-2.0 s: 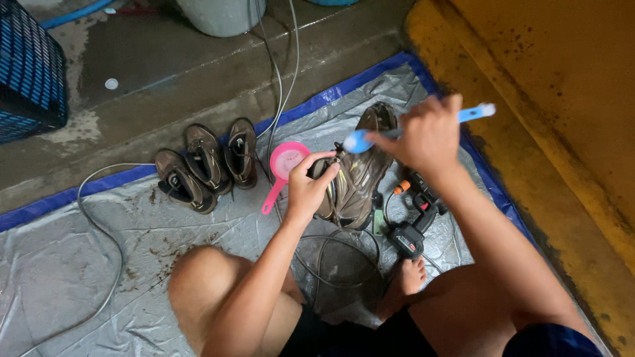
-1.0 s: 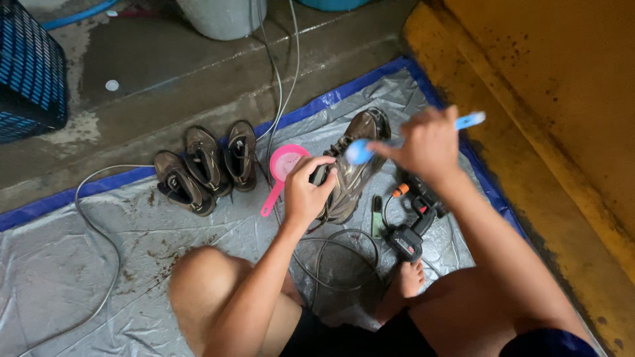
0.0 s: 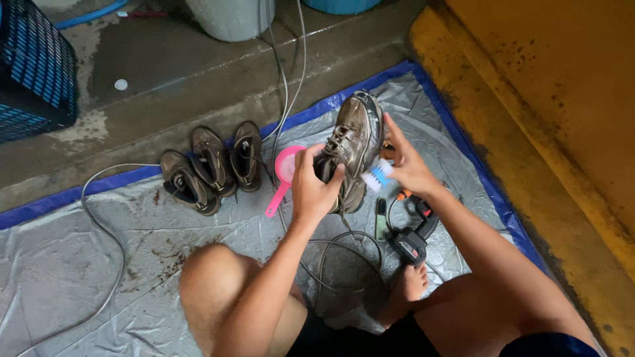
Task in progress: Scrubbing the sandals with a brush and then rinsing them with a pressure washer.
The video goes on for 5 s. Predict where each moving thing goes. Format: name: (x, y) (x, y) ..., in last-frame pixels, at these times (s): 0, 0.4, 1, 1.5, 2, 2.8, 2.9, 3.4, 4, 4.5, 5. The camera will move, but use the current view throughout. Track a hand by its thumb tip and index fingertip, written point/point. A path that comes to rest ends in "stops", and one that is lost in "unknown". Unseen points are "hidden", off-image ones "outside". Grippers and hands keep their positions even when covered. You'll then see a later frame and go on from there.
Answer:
brown hiking shoe: (352, 147) (352, 197) (342, 189) (345, 180) (360, 145) (359, 141) (356, 142) (340, 144) (344, 152) (348, 153) (357, 168)
blue long-handled scrub brush: (392, 178) (378, 179) (378, 173) (381, 164) (398, 143) (401, 152) (400, 152) (388, 160) (412, 148) (386, 165) (407, 137)
left hand: (342, 166)/(324, 145) (381, 192)/(338, 144) (347, 179)/(340, 158) (356, 170)/(340, 144) (377, 195)/(312, 148) (369, 194)/(331, 140) (366, 189)/(328, 138) (345, 191)/(326, 143) (347, 193)/(333, 145) (349, 199)/(325, 145) (358, 206)/(329, 148)
right hand: (376, 169)/(389, 111) (365, 170)/(364, 149) (363, 193)/(363, 162) (346, 187)/(358, 171) (363, 150)/(379, 149) (378, 145)/(386, 153) (381, 145)/(384, 154) (357, 168)/(387, 168) (380, 151)/(409, 154) (355, 169)/(389, 175) (376, 135)/(409, 145)

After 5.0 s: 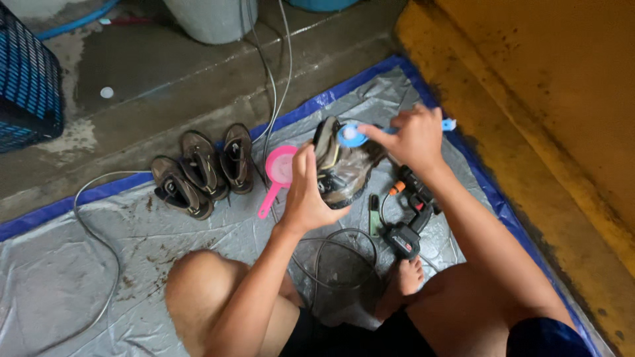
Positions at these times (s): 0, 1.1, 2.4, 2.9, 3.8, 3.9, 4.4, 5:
blue long-handled scrub brush: (392, 131) (388, 140) (392, 153) (414, 146) (369, 165) (381, 156) (401, 139) (371, 147)
left hand: (346, 202)/(313, 145) (350, 207)/(326, 156) (343, 202)/(316, 150) (342, 201)/(310, 146) (345, 202)/(302, 143) (346, 204)/(305, 146) (347, 210)/(315, 148) (344, 216)/(315, 153)
right hand: (361, 130)/(395, 138) (360, 142)/(391, 146) (371, 153)/(393, 167) (387, 143)/(421, 156) (340, 175)/(374, 170) (350, 167)/(384, 161) (376, 133)/(403, 146) (343, 148)/(374, 150)

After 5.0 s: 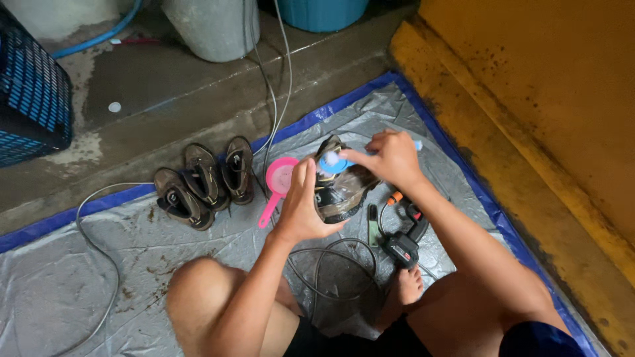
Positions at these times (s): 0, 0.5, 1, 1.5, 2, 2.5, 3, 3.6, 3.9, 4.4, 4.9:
brown hiking shoe: (342, 183) (348, 199) (350, 203) (348, 196) (348, 198) (344, 192) (321, 192) (308, 208) (311, 212) (320, 208) (317, 216)
blue long-handled scrub brush: (367, 156) (381, 157) (368, 170) (384, 158) (371, 167) (386, 163) (366, 170) (325, 221) (331, 220) (344, 210) (350, 210)
left hand: (342, 223)/(313, 161) (341, 239)/(322, 173) (341, 243)/(329, 176) (341, 237)/(321, 172) (342, 237)/(327, 172) (340, 235)/(309, 166) (325, 205)/(302, 174) (309, 202)/(300, 194) (301, 222)/(300, 194) (318, 226)/(317, 191) (313, 236)/(297, 207)
right hand: (340, 157)/(371, 159) (358, 151)/(385, 167) (346, 164)/(371, 178) (362, 153)/(381, 164) (345, 168)/(375, 176) (364, 158)/(389, 173) (350, 196)/(357, 176) (315, 229)/(312, 194) (318, 230)/(318, 194) (329, 216)/(335, 199) (340, 211)/(338, 212)

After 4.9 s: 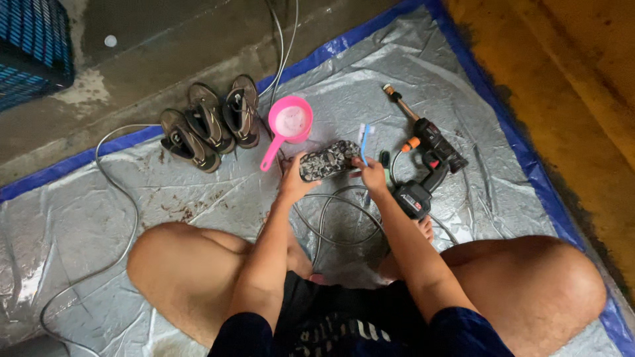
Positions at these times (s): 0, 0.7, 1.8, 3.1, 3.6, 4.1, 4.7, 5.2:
brown hiking shoe: (327, 162) (333, 160) (364, 137) (330, 153) (323, 165) (338, 163) (355, 119) (343, 108)
blue long-handled scrub brush: (364, 157) (368, 150) (380, 160) stops
black cordless pressure washer gun: (433, 154) (433, 154) (454, 138) (372, 121) (286, 131) (303, 131) (369, 118) (410, 120)
left hand: (321, 181)/(306, 151) (324, 176)/(306, 147) (373, 151)/(355, 118) (321, 135)/(297, 141) (311, 143)/(312, 157) (312, 145)/(320, 158) (333, 112)/(352, 110) (350, 122)/(326, 120)
right hand: (354, 157)/(353, 158) (371, 156)/(370, 154) (427, 178)/(451, 175) (375, 140)/(379, 138) (352, 138)/(368, 127) (369, 142)/(391, 136) (408, 164)/(415, 159) (409, 163)/(423, 160)

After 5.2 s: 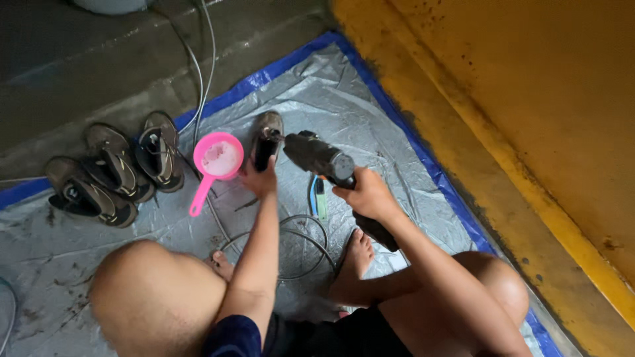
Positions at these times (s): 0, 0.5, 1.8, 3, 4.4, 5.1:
brown hiking shoe: (266, 141) (267, 147) (288, 167) (271, 165) (269, 161) (279, 149)
black cordless pressure washer gun: (329, 167) (331, 156) (355, 156) (331, 162) (328, 166) (361, 170)
left hand: (275, 154)/(250, 153) (269, 153)/(262, 143) (288, 166)/(282, 147) (263, 146)/(272, 138) (294, 187)/(268, 147) (286, 184)/(297, 149)
right hand: (336, 192)/(347, 187) (342, 180)/(351, 170) (377, 181)/(395, 172) (358, 180)/(351, 157) (354, 183)/(351, 167) (383, 193)/(385, 175)

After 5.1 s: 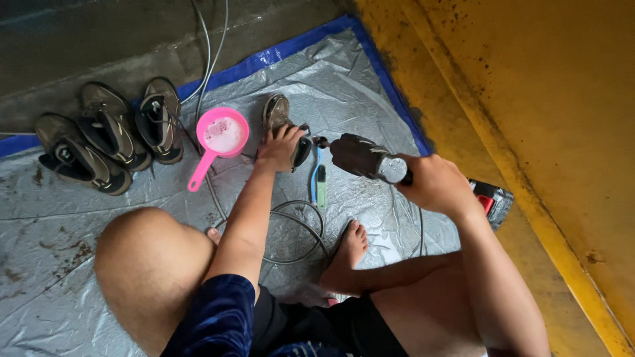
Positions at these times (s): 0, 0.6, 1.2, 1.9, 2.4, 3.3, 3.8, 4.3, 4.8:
brown hiking shoe: (285, 131) (278, 134) (269, 141) (271, 138) (275, 134) (276, 135) (272, 137) (281, 133) (300, 139)
black cordless pressure washer gun: (375, 163) (372, 161) (368, 152) (348, 154) (310, 199) (307, 188) (310, 195) (319, 188) (366, 181)
left hand: (288, 167)/(303, 133) (297, 141)/(296, 129) (262, 132)/(272, 124) (277, 177)/(278, 127) (279, 169)/(283, 130) (277, 173)/(287, 130) (282, 143)/(278, 128) (294, 144)/(284, 143) (328, 154)/(303, 155)
right hand: (395, 188)/(398, 170) (388, 186)/(395, 166) (388, 179)/(399, 164) (370, 177)/(365, 152) (327, 209)/(315, 197) (326, 190)/(317, 182) (330, 198)/(324, 193) (346, 195)/(332, 185) (386, 201)/(380, 179)

